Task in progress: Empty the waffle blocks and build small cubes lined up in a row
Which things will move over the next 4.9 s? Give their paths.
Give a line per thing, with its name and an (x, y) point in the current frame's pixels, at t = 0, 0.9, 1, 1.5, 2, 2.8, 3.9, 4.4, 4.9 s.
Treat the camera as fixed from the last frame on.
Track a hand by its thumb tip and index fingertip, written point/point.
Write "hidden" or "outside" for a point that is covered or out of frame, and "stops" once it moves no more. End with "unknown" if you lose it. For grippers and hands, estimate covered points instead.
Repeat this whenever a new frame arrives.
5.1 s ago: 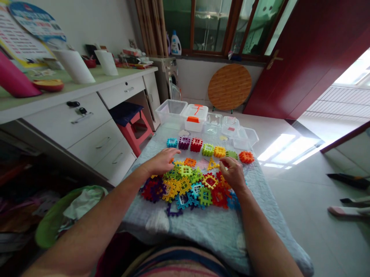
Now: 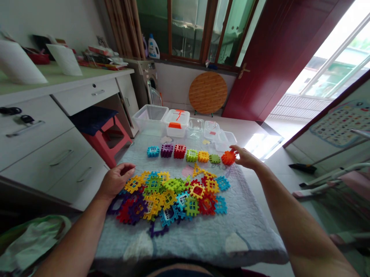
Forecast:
lime green waffle blocks: (174, 184) (174, 184) (174, 184) (174, 184) (174, 184) (170, 183) (186, 176) (184, 176) (193, 153)
right hand: (236, 160)/(229, 149) (228, 165)/(225, 155) (228, 165)/(225, 156) (228, 165)/(226, 158) (229, 166)/(230, 149) (175, 184)/(173, 185) (188, 183)/(182, 173) (184, 184)/(180, 175) (194, 159)/(192, 149)

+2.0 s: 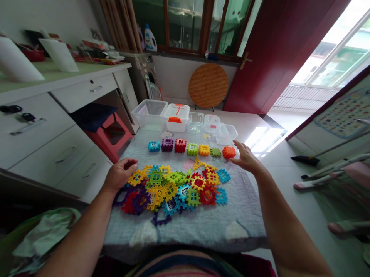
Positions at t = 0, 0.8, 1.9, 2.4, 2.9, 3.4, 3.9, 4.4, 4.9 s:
lime green waffle blocks: (175, 177) (172, 175) (187, 169) (186, 169) (194, 147) stops
right hand: (229, 159)/(231, 142) (177, 176)/(174, 178) (189, 175)/(183, 166) (185, 177)/(181, 169) (195, 152)/(192, 143) (194, 152)/(192, 141) (193, 180)/(190, 173) (194, 174)/(191, 168) (189, 175)/(184, 172)

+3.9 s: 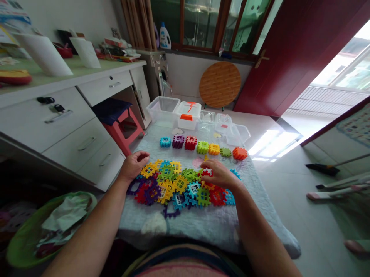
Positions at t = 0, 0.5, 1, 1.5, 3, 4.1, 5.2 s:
green waffle blocks: (189, 175) (189, 175) (189, 175) (202, 168) (200, 166) (200, 167) (209, 165)
right hand: (202, 178)/(200, 170) (203, 172)/(200, 166) (198, 173)/(194, 170) (208, 170)/(205, 167) (203, 165)/(202, 165) (199, 172)/(200, 163) (210, 171)/(206, 160)

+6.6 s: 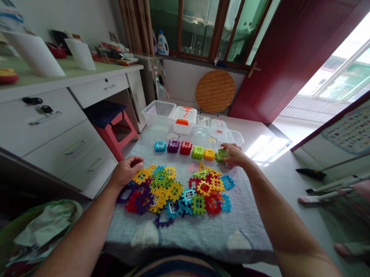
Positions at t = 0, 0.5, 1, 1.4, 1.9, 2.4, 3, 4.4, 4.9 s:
green waffle blocks: (161, 178) (161, 178) (161, 178) (161, 178) (161, 178) (161, 178) (163, 173) (177, 163) (183, 171)
left hand: (144, 164)/(143, 161) (145, 164)/(143, 161) (144, 164)/(143, 162) (145, 164)/(143, 161) (145, 161)/(144, 157) (159, 184)/(166, 173) (164, 180)/(169, 168) (175, 165)/(176, 166) (182, 171)/(184, 168)
right hand: (225, 158)/(221, 147) (223, 161)/(217, 148) (220, 161)/(217, 148) (205, 171)/(202, 166) (202, 173)/(198, 171) (173, 197)/(173, 180) (190, 179)/(180, 175) (191, 176)/(191, 176) (198, 170)/(197, 173)

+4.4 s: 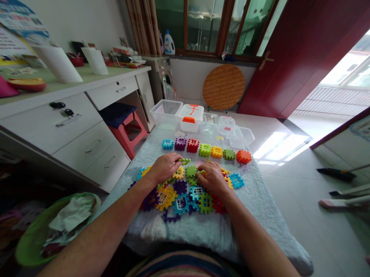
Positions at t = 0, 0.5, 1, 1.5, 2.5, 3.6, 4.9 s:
green waffle blocks: (184, 161) (190, 168) (192, 172) (193, 169) (175, 159) (193, 174) (229, 153)
left hand: (182, 162)/(183, 163) (189, 169)/(191, 165) (188, 177)/(196, 170) (196, 176)/(193, 167) (176, 166)/(177, 156) (158, 157)/(155, 152) (155, 159)/(154, 157)
right hand: (198, 173)/(198, 174) (205, 167)/(205, 170) (206, 167)/(205, 170) (205, 167)/(205, 171) (206, 167)/(205, 171) (192, 184)/(193, 169) (230, 158)/(228, 150)

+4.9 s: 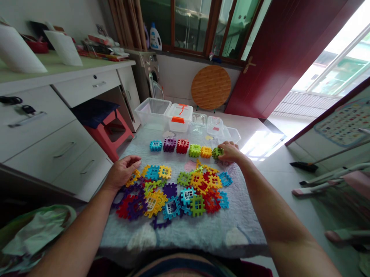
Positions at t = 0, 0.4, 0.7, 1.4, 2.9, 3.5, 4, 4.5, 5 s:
green waffle block: (184, 179) (184, 179) (184, 179) (184, 179) (184, 179) (178, 174) (209, 168) (205, 177) (203, 178)
green window waffle block: (197, 205) (197, 205) (197, 205) (197, 205) (207, 175) (205, 177) stops
right hand: (219, 157)/(217, 149) (208, 164)/(206, 154) (195, 181)/(194, 173) (189, 181)/(188, 175) (200, 181)/(201, 169) (178, 179)/(182, 169) (208, 171)/(206, 160) (201, 182)/(204, 172) (201, 183)/(203, 167)

